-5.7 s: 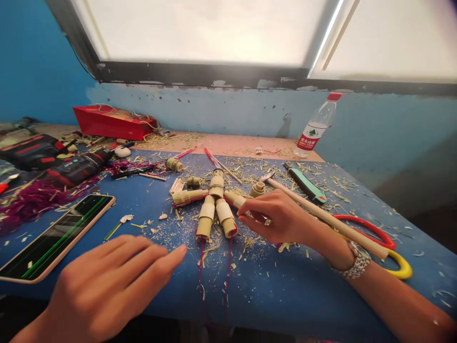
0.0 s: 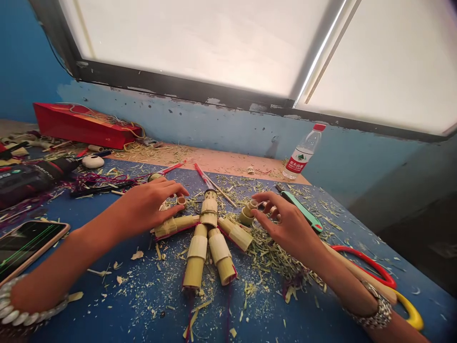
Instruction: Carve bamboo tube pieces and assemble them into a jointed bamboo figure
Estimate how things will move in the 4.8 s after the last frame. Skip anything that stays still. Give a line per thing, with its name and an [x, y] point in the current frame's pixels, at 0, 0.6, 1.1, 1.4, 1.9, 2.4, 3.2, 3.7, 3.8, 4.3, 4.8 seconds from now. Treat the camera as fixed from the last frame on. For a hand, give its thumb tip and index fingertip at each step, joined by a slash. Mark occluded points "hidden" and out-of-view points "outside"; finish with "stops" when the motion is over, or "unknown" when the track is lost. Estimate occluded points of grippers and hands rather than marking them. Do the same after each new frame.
short narrow bamboo tube: [181, 202] [180, 202] [180, 201] [185, 199] [188, 199] [235, 206] [248, 225] [237, 222] [236, 222] [239, 229] [246, 232]
thick stepped bamboo tube: [248, 213] [247, 210] [244, 215] [245, 216] [246, 211] [264, 215] [270, 234] [263, 232] [263, 232] [262, 240] [267, 243]
left hand: [184, 206]/[186, 200] [184, 204]/[187, 197] [184, 207]/[185, 196] [190, 204]/[192, 196] [196, 205]/[198, 197] [234, 206]/[232, 210] [245, 231]/[240, 227] [238, 226]/[231, 229] [239, 227]/[232, 229] [240, 237]/[235, 236] [248, 238]/[240, 238]
right hand: [253, 210]/[252, 202] [251, 214]/[249, 204] [249, 217]/[246, 207] [248, 217]/[246, 209] [249, 212]/[250, 208] [253, 216]/[250, 207] [249, 245]/[259, 228] [247, 239]/[247, 223] [247, 240]/[248, 224] [240, 244]/[244, 229] [247, 246]/[255, 234]

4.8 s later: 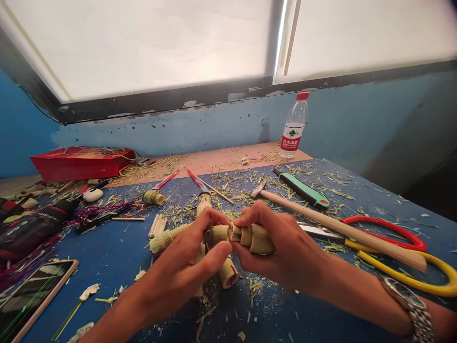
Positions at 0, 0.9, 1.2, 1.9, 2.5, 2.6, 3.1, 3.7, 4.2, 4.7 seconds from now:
short narrow bamboo tube: [217, 234] [225, 232] [223, 233] [223, 229] [222, 230] [221, 228] [222, 227] [216, 229] [213, 234] [212, 239]
thick stepped bamboo tube: [253, 238] [259, 238] [258, 242] [261, 228] [259, 229] [259, 229] [260, 232] [255, 237] [253, 237] [251, 240]
left hand: [230, 238]/[228, 238] [228, 241]/[237, 233] [227, 248]/[228, 229] [227, 251]/[227, 211] [217, 239]/[233, 215] [213, 236]/[232, 213] [212, 231]/[224, 219] [220, 238]/[224, 225] [226, 243]/[222, 230] [225, 246]/[224, 234]
right hand: [235, 246]/[239, 231] [236, 246]/[243, 237] [238, 251]/[235, 241] [237, 229]/[240, 221] [233, 233]/[236, 224] [234, 233]/[236, 224] [235, 236]/[235, 226] [232, 244]/[233, 234] [240, 252]/[237, 228] [239, 258]/[239, 237]

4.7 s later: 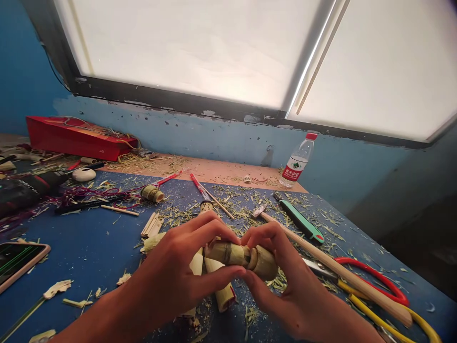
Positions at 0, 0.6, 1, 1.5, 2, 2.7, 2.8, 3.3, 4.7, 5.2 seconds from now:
short narrow bamboo tube: [224, 252] [226, 254] [226, 255] [226, 260] [227, 263] [231, 266] [232, 267] [234, 274] [228, 276] [224, 267]
thick stepped bamboo tube: [261, 262] [262, 263] [263, 264] [265, 269] [267, 269] [269, 266] [268, 266] [267, 272] hidden hidden
left hand: [237, 264]/[238, 250] [235, 267]/[241, 252] [235, 269]/[242, 255] [242, 273]/[245, 261] [244, 272]/[246, 259] [247, 277]/[251, 260] [248, 277]/[252, 259] [243, 281]/[251, 273] [248, 299]/[242, 266] [239, 280]/[246, 265]
right hand: [246, 279]/[249, 256] [251, 282]/[249, 259] [249, 280]/[249, 261] [252, 284]/[251, 264] [249, 283]/[254, 264] [252, 277]/[253, 260] stops

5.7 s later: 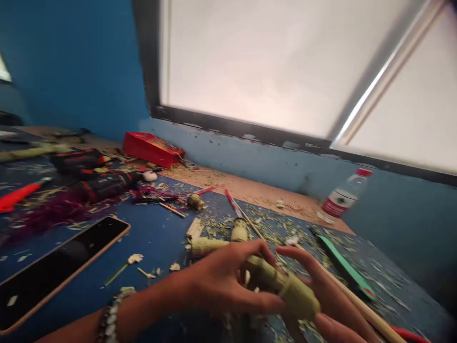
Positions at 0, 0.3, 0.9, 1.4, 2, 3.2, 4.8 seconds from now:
short narrow bamboo tube: [263, 272] [267, 279] [260, 262] [259, 260] [261, 265] [271, 256] [262, 262]
thick stepped bamboo tube: [298, 296] [307, 305] [300, 291] [295, 281] [297, 290] [315, 283] [304, 286]
left hand: [285, 315]/[276, 278] [291, 312]/[280, 284] [291, 285]/[274, 273] [288, 281]/[272, 267] [283, 281]/[271, 271] [278, 271]/[274, 253] [282, 287]/[273, 267]
right hand: [325, 323]/[274, 258] [319, 305]/[276, 274] [311, 296]/[280, 277] [303, 295]/[276, 262] [286, 300]/[277, 269] [303, 289]/[293, 265] [295, 295]/[285, 265]

